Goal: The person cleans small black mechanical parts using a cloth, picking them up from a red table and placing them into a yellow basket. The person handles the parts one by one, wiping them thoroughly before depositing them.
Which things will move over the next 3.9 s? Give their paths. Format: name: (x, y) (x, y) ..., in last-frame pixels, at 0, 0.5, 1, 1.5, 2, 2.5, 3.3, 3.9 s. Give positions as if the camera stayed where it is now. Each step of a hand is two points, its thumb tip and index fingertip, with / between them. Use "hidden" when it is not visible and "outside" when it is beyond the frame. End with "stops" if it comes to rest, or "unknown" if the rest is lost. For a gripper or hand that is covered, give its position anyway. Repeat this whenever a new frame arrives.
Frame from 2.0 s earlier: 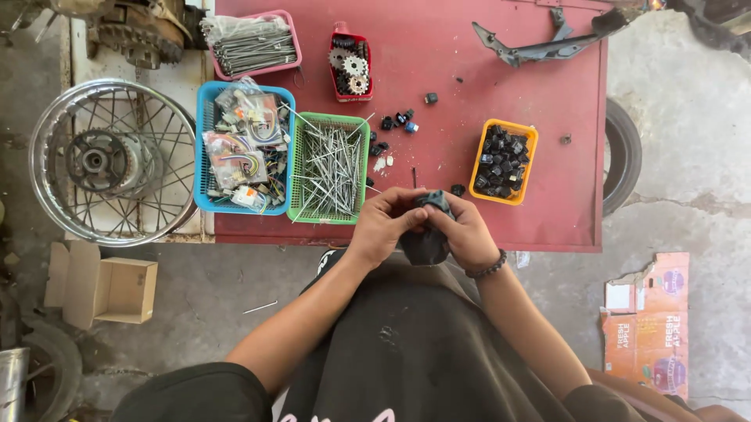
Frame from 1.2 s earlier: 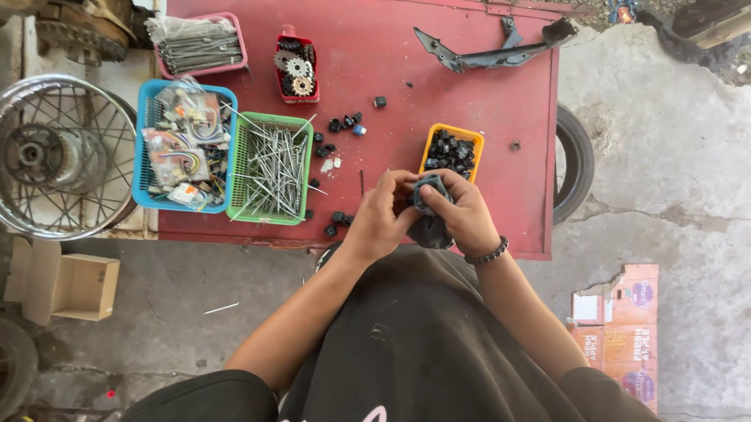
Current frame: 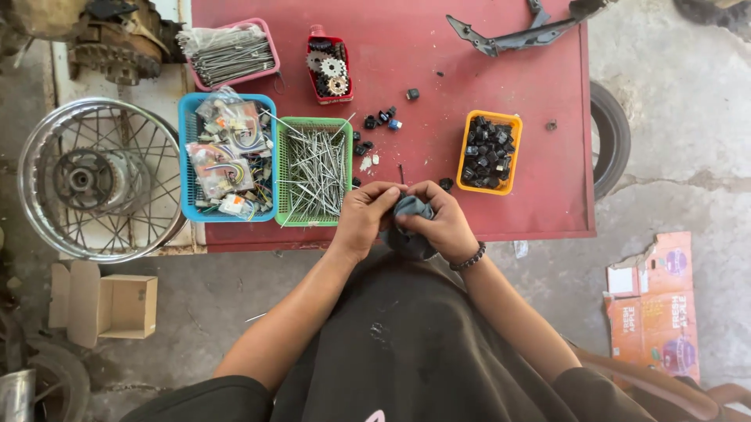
blue-grey cloth: (411, 225) (430, 201) (454, 183) (435, 197) (419, 210) (423, 210) (460, 210) (413, 207)
small black plastic part: (353, 232) (353, 232) (370, 217) (404, 199) (401, 217) (412, 208) (420, 204) (397, 207)
left hand: (394, 191)/(404, 186) (398, 207)/(396, 207) (388, 221)/(379, 213) (397, 190)/(405, 183) (413, 214)/(417, 196) (399, 193)/(413, 174) (433, 206)/(429, 192) (414, 222)/(406, 203)
right hand: (398, 221)/(408, 197) (441, 173)/(437, 177) (473, 168)/(463, 170) (457, 171)/(442, 178) (424, 198)/(415, 192) (417, 230)/(420, 210) (473, 183)/(465, 181) (399, 215)/(401, 195)

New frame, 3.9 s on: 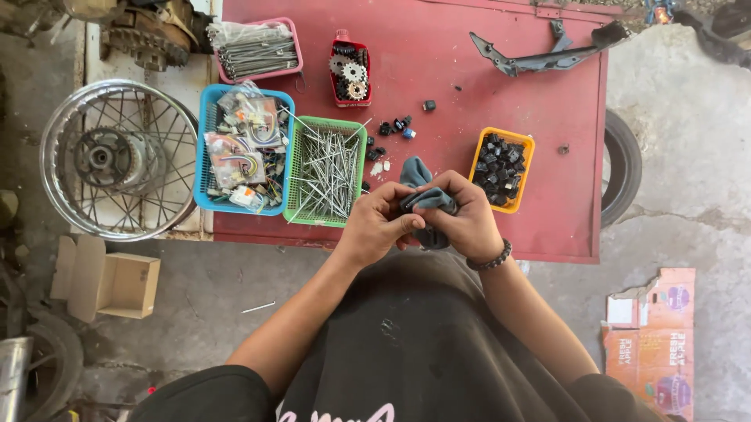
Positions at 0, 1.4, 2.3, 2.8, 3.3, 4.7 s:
blue-grey cloth: (427, 204) (448, 194) (446, 212) (465, 221) (455, 210) (447, 193)
small black plastic part: (410, 203) (430, 199) (428, 203) (447, 203) (443, 196) hidden
left hand: (426, 219)/(420, 200) (421, 192)/(431, 190) (443, 221)/(431, 204) (456, 218)/(454, 207) (450, 207)/(453, 195) (412, 196)/(402, 195)
right hand: (411, 211)/(416, 191) (436, 194)/(445, 194) (439, 201)/(431, 187) (468, 191)/(445, 194) (455, 171)/(437, 178) (472, 174)/(468, 186)

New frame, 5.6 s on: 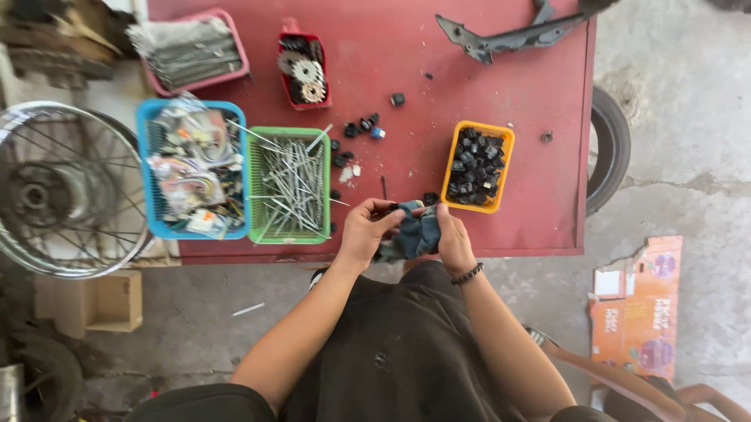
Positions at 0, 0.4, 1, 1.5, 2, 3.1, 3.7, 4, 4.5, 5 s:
blue-grey cloth: (414, 231) (397, 266) (401, 280) (409, 280) (410, 280) (407, 260) (413, 262) (398, 269) (413, 265) (423, 253)
small black plastic part: (388, 211) (392, 262) (390, 257) (404, 250) (399, 245) (398, 260) (385, 283) hidden hidden hidden
left hand: (401, 214)/(393, 208) (388, 257)/(386, 258) (386, 260)/(390, 252) (398, 259)/(399, 249) (395, 258)/(393, 242) (400, 270)/(399, 253) (403, 274)/(413, 267) (388, 246)/(387, 240) (386, 240)/(391, 248) (411, 221)/(407, 234)
right hand: (444, 202)/(413, 211) (389, 281)/(397, 264) (400, 283)/(408, 242) (410, 264)/(397, 248) (421, 256)/(397, 237) (429, 241)/(414, 260) (421, 246)/(415, 247) (387, 278)/(400, 244) (396, 268)/(404, 266) (406, 255)/(420, 237)

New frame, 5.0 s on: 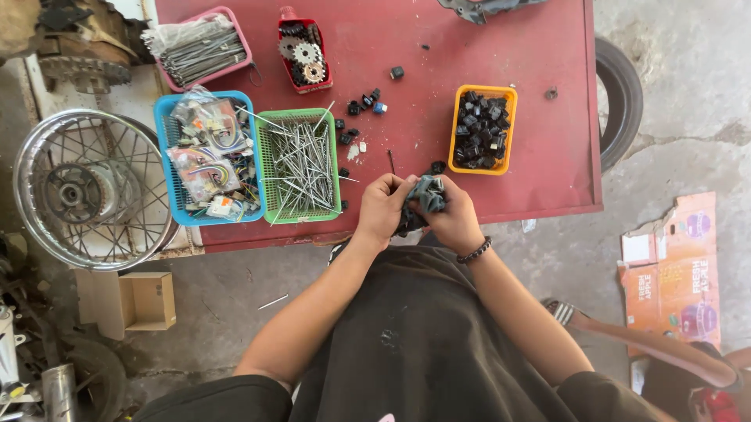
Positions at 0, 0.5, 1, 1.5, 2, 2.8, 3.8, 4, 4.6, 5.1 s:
blue-grey cloth: (424, 202) (456, 168) (450, 184) (435, 174) (427, 224) (403, 227) (436, 220) (449, 229) (426, 231) (438, 232)
small black plastic part: hidden (407, 166) (408, 184) (411, 178) (405, 226) (383, 224) (385, 206) (378, 202) hidden hidden
left hand: (411, 177)/(408, 190) (440, 141)/(440, 147) (411, 189)/(403, 178) (419, 179)/(411, 168) (401, 228)/(407, 212) (383, 221)/(394, 208) (368, 198)/(390, 190) (386, 206)/(391, 183) (414, 258)/(411, 190) (425, 249)/(409, 188)
right hand: (409, 205)/(420, 188) (456, 163)/(457, 167) (455, 179)/(455, 178) (439, 168)/(439, 179) (412, 235)/(419, 233) (411, 231)/(402, 223) (471, 182)/(449, 203) (494, 190)/(478, 212) (422, 229)/(423, 225) (426, 222)/(428, 214)

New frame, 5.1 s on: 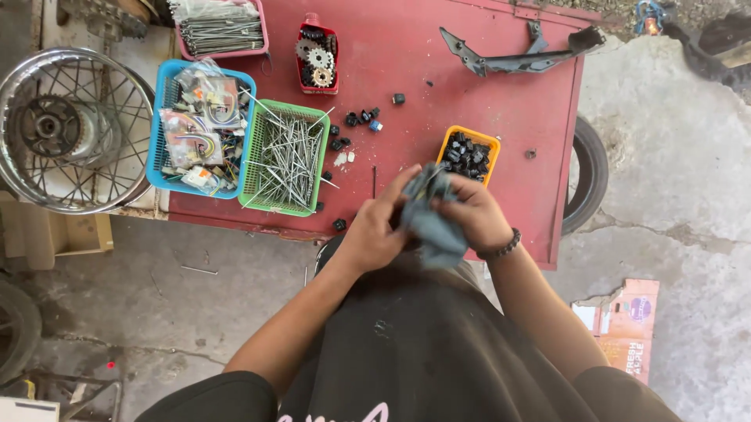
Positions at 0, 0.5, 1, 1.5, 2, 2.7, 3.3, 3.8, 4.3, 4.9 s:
blue-grey cloth: (433, 216) (405, 201) (402, 195) (441, 189) (484, 196) (443, 194) (430, 195) (416, 187) (421, 171) (484, 173)
small black plastic part: hidden hidden hidden hidden (466, 170) (416, 138) (452, 158) hidden hidden hidden
small black plastic part: (337, 144) (337, 144) (337, 144) (337, 144) (337, 144) (337, 144) (337, 144) (352, 143) (403, 150) (459, 158)
left hand: (421, 224)/(419, 164) (391, 176)/(409, 168) (391, 167)/(411, 158) (442, 177)/(459, 164) (469, 164)/(463, 171) (383, 151)/(372, 141) (456, 164)/(454, 153) (355, 160)/(352, 148) (397, 168)/(400, 159) (436, 161)/(449, 153)
right hand: (425, 204)/(428, 198) (405, 192)/(410, 177) (392, 195)/(397, 195) (457, 172)/(448, 189) (491, 178)/(487, 185) (443, 183)/(441, 189) (436, 187)/(434, 192) (423, 177)/(421, 182) (429, 160)/(428, 164) (502, 150)/(495, 162)

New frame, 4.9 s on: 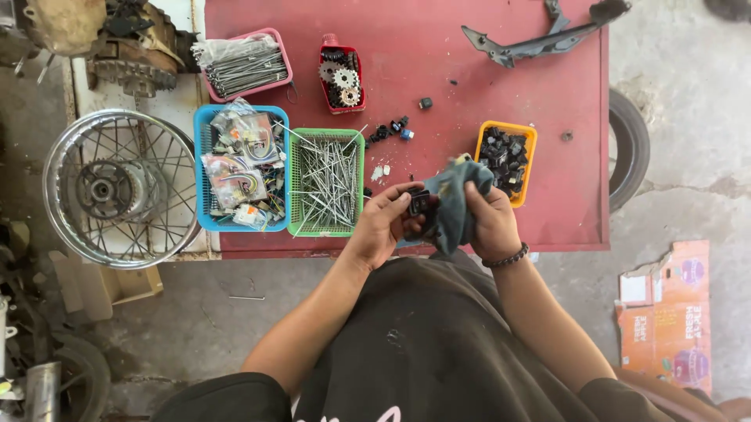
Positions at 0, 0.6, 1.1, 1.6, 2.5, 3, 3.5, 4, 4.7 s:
blue-grey cloth: (453, 205) (451, 213) (449, 217) (432, 217) (464, 225) (465, 213) (457, 215) (445, 201) (472, 198)
small black plastic part: (418, 202) (429, 217) (403, 210) (382, 233) (439, 249) (431, 232) (425, 205) (419, 200) (478, 167)
left hand: (405, 196)/(419, 184) (423, 207)/(441, 198) (403, 200)/(414, 183) (417, 234)/(412, 215) (460, 256)/(452, 234) (431, 215)/(442, 211) (408, 187)/(422, 185) (410, 191)/(426, 175) (468, 173)/(457, 162)
right hand: (467, 180)/(462, 193) (438, 210)/(441, 201) (476, 182)/(467, 203) (467, 185)/(459, 205) (457, 222)/(467, 218) (491, 185)/(473, 211) (498, 183)/(447, 199) (441, 200)/(458, 164) (474, 191)/(480, 188)

